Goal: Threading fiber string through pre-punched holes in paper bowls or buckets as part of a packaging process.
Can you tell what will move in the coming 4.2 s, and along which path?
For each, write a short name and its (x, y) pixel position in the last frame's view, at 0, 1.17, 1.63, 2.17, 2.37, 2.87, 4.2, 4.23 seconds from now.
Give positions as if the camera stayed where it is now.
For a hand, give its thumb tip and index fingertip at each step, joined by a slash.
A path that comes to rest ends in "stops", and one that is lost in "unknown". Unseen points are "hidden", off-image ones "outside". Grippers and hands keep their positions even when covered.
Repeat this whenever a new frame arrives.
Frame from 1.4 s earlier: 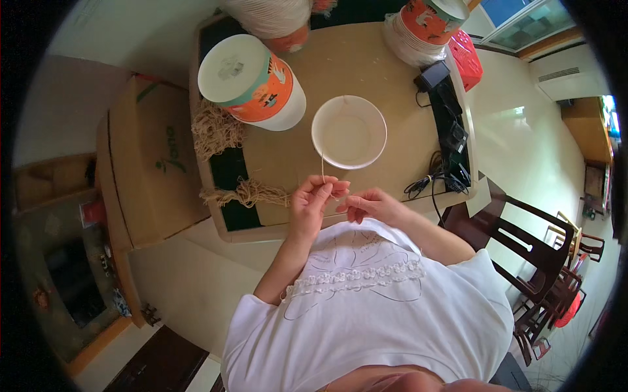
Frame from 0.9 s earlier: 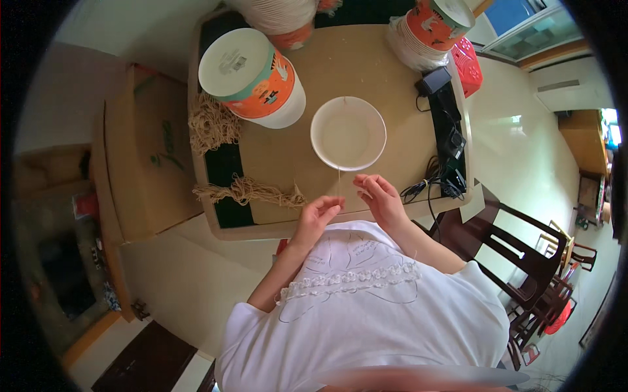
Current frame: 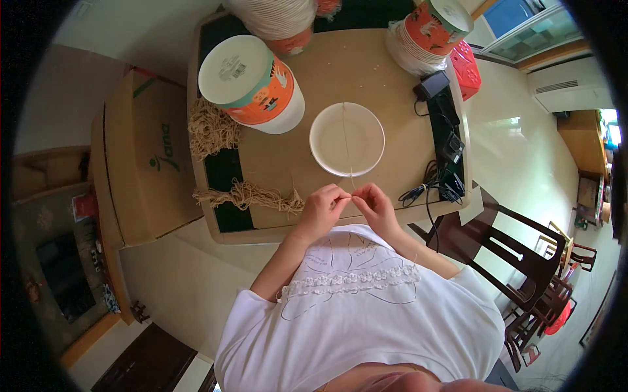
orange printed paper bucket with white inside: (347, 139) (347, 139) (365, 152) (337, 152) (335, 156) (332, 158) (325, 164) (326, 164)
single tan fiber string: (348, 157) (354, 156) (341, 172) (324, 150) (320, 153) (317, 162) (342, 196) (344, 194)
left hand: (348, 200)/(347, 199) (346, 187)/(347, 179) (337, 152)/(339, 153) (344, 173)/(345, 161) (345, 173)/(343, 156) (353, 174)/(345, 150) (324, 200)/(324, 195) (325, 197)/(325, 192)
right hand: (353, 199)/(356, 196) (357, 199)/(358, 197) (331, 211)/(330, 207) (358, 176)/(362, 173) (355, 188)/(356, 183) (347, 220)/(346, 218) (366, 191)/(368, 189) (368, 187)/(370, 186)

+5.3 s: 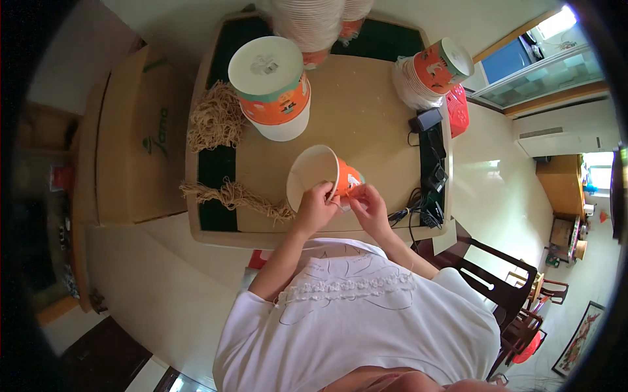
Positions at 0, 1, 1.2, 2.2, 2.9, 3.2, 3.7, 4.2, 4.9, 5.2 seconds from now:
orange printed paper bucket with white inside: (324, 178) (322, 185) (322, 185) (323, 186) (321, 191) (321, 197) (315, 190) (317, 197) stops
left hand: (338, 197)/(337, 190) (341, 206)/(340, 198) (343, 207)/(342, 197) (348, 207)/(348, 197) (343, 204)/(351, 200) (346, 205)/(351, 201) (349, 200)/(349, 201) (342, 197)/(341, 197) (344, 209)/(342, 207) (345, 202)/(343, 201)
right hand: (350, 200)/(352, 199) (344, 204)/(348, 200) (345, 206)/(348, 201) (351, 205)/(351, 200) (353, 205)/(355, 201) (355, 206)/(358, 203) (353, 202)/(353, 199) (360, 196)/(359, 194) (347, 189)/(348, 187) (346, 190)/(346, 188)

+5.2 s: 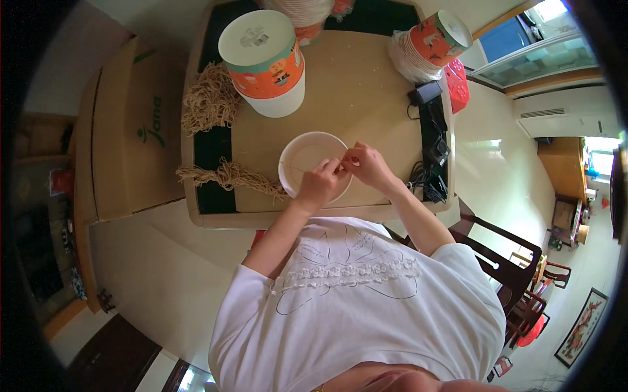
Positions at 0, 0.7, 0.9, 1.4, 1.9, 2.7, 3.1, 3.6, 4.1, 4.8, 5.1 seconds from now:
right hand: (346, 163)/(346, 162) (351, 177)/(352, 173) (352, 178)/(354, 174) (356, 179)/(356, 176) (358, 179)/(358, 176) (353, 181)/(353, 178) (355, 181)/(355, 178) (356, 179)/(354, 177) (359, 178)/(356, 173) (351, 182)/(353, 177) (353, 181)/(354, 177)

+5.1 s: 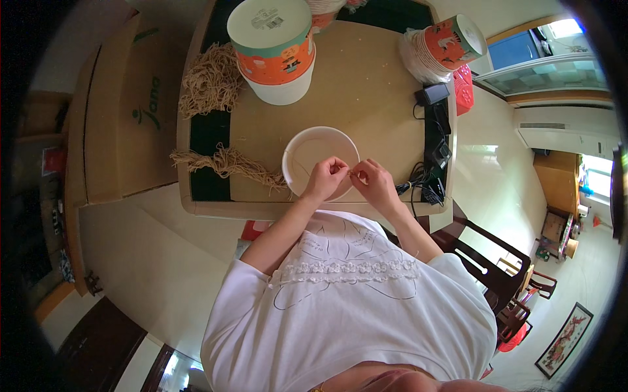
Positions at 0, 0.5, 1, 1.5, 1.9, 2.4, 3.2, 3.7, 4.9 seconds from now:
left hand: (346, 168)/(345, 169) (346, 170)/(346, 170) (345, 171)/(344, 171) (347, 172)/(346, 172) (347, 174)/(347, 172) (346, 173)/(347, 173) (348, 174)/(349, 174) (348, 173)/(349, 173) (347, 180)/(343, 178)

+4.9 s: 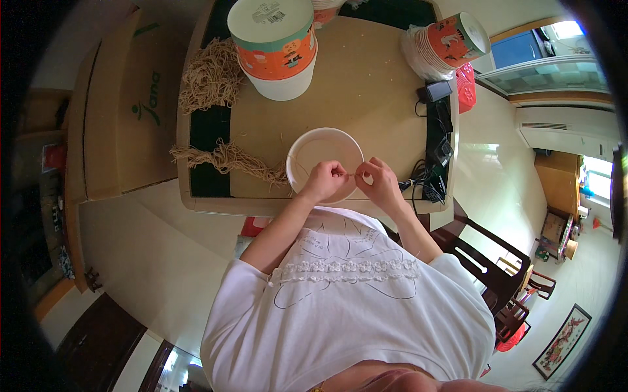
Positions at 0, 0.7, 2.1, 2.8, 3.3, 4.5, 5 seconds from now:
left hand: (348, 177)/(344, 175) (351, 177)/(350, 176) (346, 181)/(345, 175) (348, 175)/(348, 176) (335, 171)/(336, 160) (343, 178)/(341, 175) (343, 177)/(340, 176)
right hand: (360, 177)/(361, 175) (360, 177)/(360, 173) (360, 176)/(361, 173) (360, 177)/(361, 172) (353, 186)/(357, 169) stops

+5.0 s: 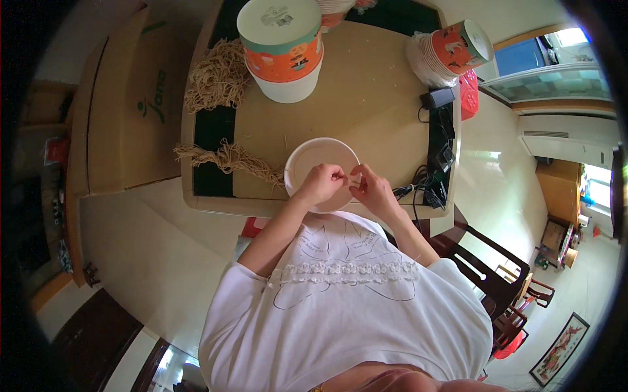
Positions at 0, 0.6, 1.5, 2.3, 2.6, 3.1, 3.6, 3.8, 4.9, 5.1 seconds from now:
orange printed paper bucket with white inside: (323, 175) (326, 176) (326, 175) (324, 174) (324, 176) (326, 185) (328, 185) (330, 183) (445, 124) (479, 98)
single tan fiber string: (309, 179) (308, 177) (310, 177) (311, 176) (312, 178) (314, 191) (312, 191) (313, 189) (409, 132) hidden
left hand: (345, 181)/(342, 179) (342, 182)/(344, 173) (346, 182)/(347, 176) (355, 182)/(353, 180) (355, 181)/(353, 181) (358, 185)/(359, 183) (351, 184)/(349, 182) (354, 184)/(352, 183) (375, 175)/(379, 163) (373, 176)/(377, 159)
right hand: (353, 189)/(356, 175) (353, 192)/(357, 172) (354, 193)/(358, 170) (355, 191)/(357, 166) (355, 190)/(358, 165) (358, 191)/(365, 165) (361, 184)/(365, 165) (363, 183)/(369, 167) (482, 131)/(480, 135) (503, 108)/(504, 113)

